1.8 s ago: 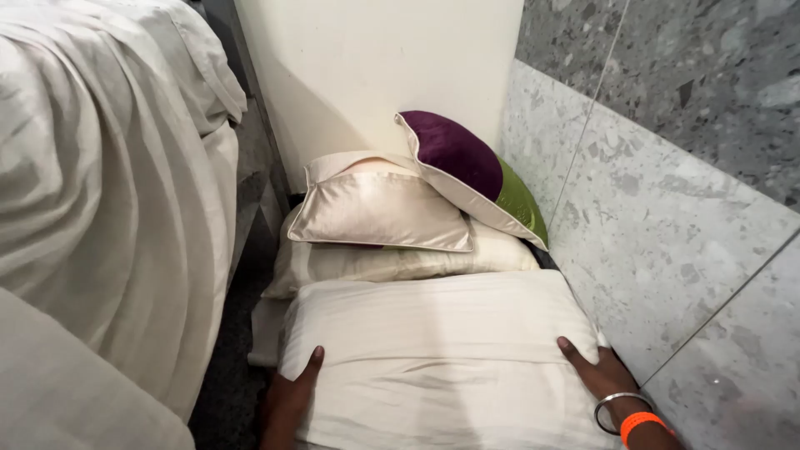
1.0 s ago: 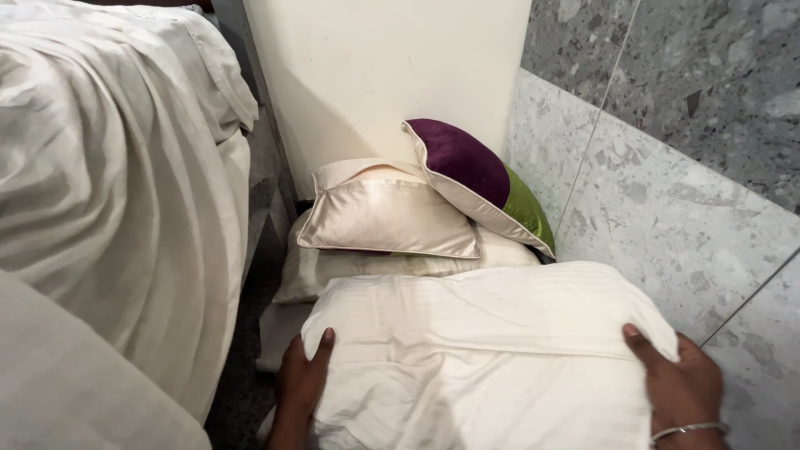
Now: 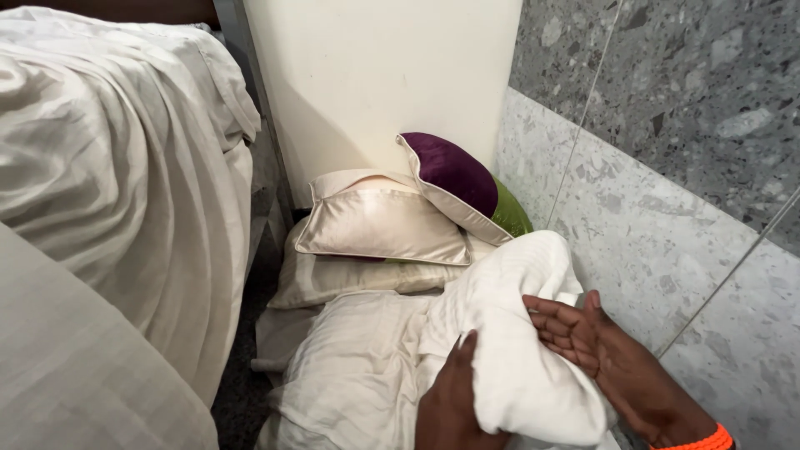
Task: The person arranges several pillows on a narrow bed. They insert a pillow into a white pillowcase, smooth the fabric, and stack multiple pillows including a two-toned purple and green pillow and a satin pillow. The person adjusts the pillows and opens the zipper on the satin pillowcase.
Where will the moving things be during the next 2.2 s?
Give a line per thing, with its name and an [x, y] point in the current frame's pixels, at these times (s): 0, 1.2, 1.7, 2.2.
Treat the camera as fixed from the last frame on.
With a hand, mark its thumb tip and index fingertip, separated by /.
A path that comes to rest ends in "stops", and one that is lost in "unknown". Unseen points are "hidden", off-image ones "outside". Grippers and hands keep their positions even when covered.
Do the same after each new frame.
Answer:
white striped pillowcase: [469, 356] [458, 354] [464, 347] [453, 363]
cream-white bed pillow: [444, 369] [428, 366] [422, 367] [428, 370]
left hand: [494, 406]/[471, 335] [467, 374]/[464, 328] [444, 371]/[447, 317] [436, 336]/[459, 322]
right hand: [588, 282]/[524, 305] [504, 327]/[496, 294] [527, 327]/[543, 300] [465, 370]/[480, 290]

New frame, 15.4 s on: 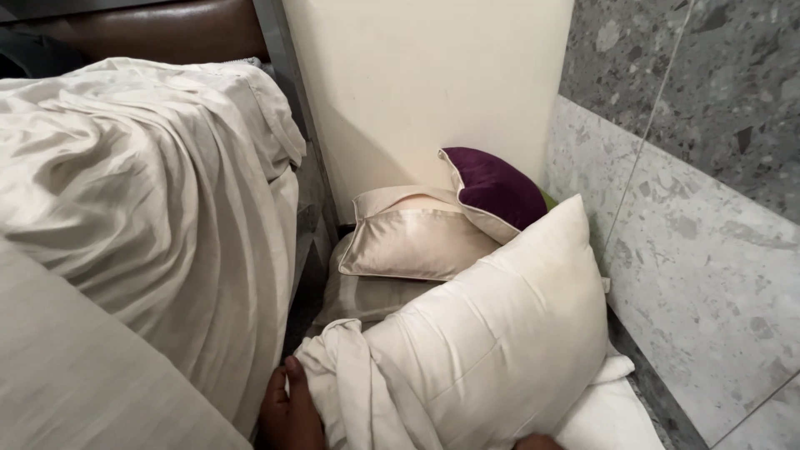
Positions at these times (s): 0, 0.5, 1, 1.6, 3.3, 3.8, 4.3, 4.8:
white striped pillowcase: [356, 394] [366, 386] [361, 381] [374, 369] [463, 368] [459, 371] [457, 351] [436, 326]
cream-white bed pillow: [488, 344] [485, 334] [492, 331] [517, 382] [559, 347] stops
left hand: [299, 357]/[304, 366] [352, 372]/[317, 351] [324, 342]/[320, 334] [326, 315]/[328, 310] [484, 416]/[438, 369] [426, 407]/[410, 394] [424, 324]/[399, 348] [414, 379]/[384, 350]

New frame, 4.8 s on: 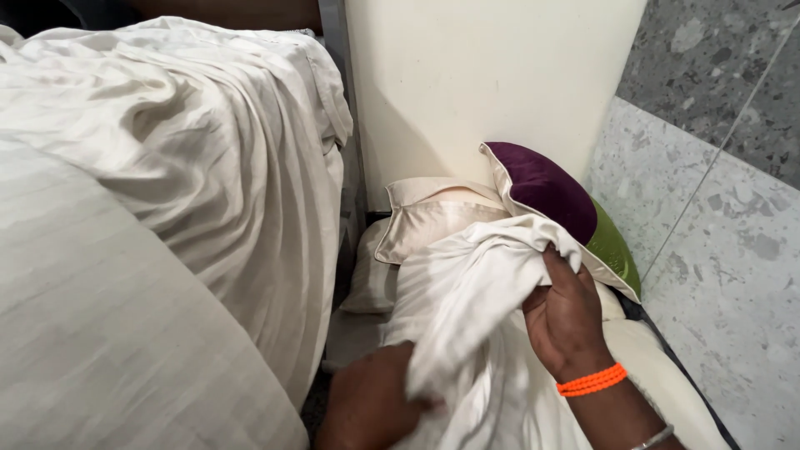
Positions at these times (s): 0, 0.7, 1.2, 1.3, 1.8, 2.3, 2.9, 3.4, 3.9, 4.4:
white striped pillowcase: [472, 331] [460, 282] [578, 234] [590, 235] [572, 318] [575, 289] [477, 290] [483, 303] [459, 301] [517, 259]
left hand: [446, 384]/[412, 349] [384, 214]/[394, 185] [431, 60]/[437, 43] [484, 66]/[461, 45] [428, 183]/[432, 172] [401, 109]/[402, 83] [480, 66]/[510, 33] [419, 78]/[434, 49] [401, 95]/[414, 72] [337, 136]/[332, 136]
right hand: [551, 248]/[539, 230] [573, 175]/[543, 171] outside outside [746, 230]/[752, 200] [743, 230]/[713, 195] [497, 374]/[493, 342] [596, 333]/[594, 329] [551, 384]/[545, 363] [784, 59]/[726, 77]

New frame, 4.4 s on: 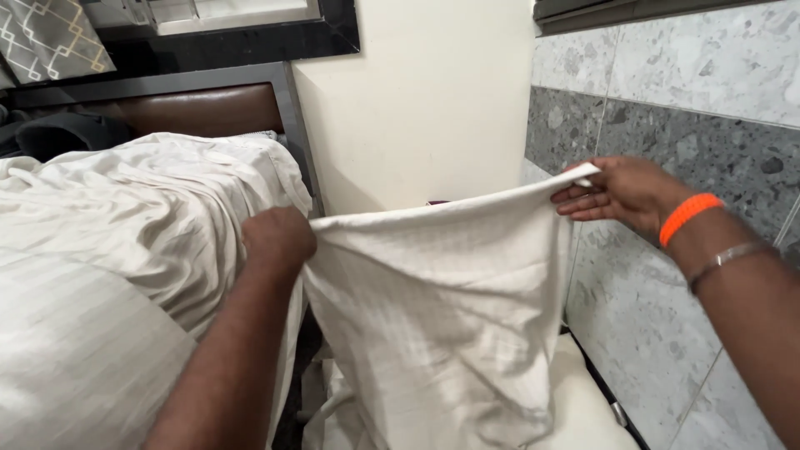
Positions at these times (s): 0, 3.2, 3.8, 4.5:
white striped pillowcase: [444, 319] [499, 433] [490, 422] [491, 407]
left hand: [297, 236]/[294, 235] [359, 449]/[364, 448] [406, 344]/[392, 352] [408, 343]/[403, 344]
right hand: [586, 163]/[561, 173] [671, 449]/[670, 438] [597, 411]/[599, 406] [591, 412]/[593, 407]

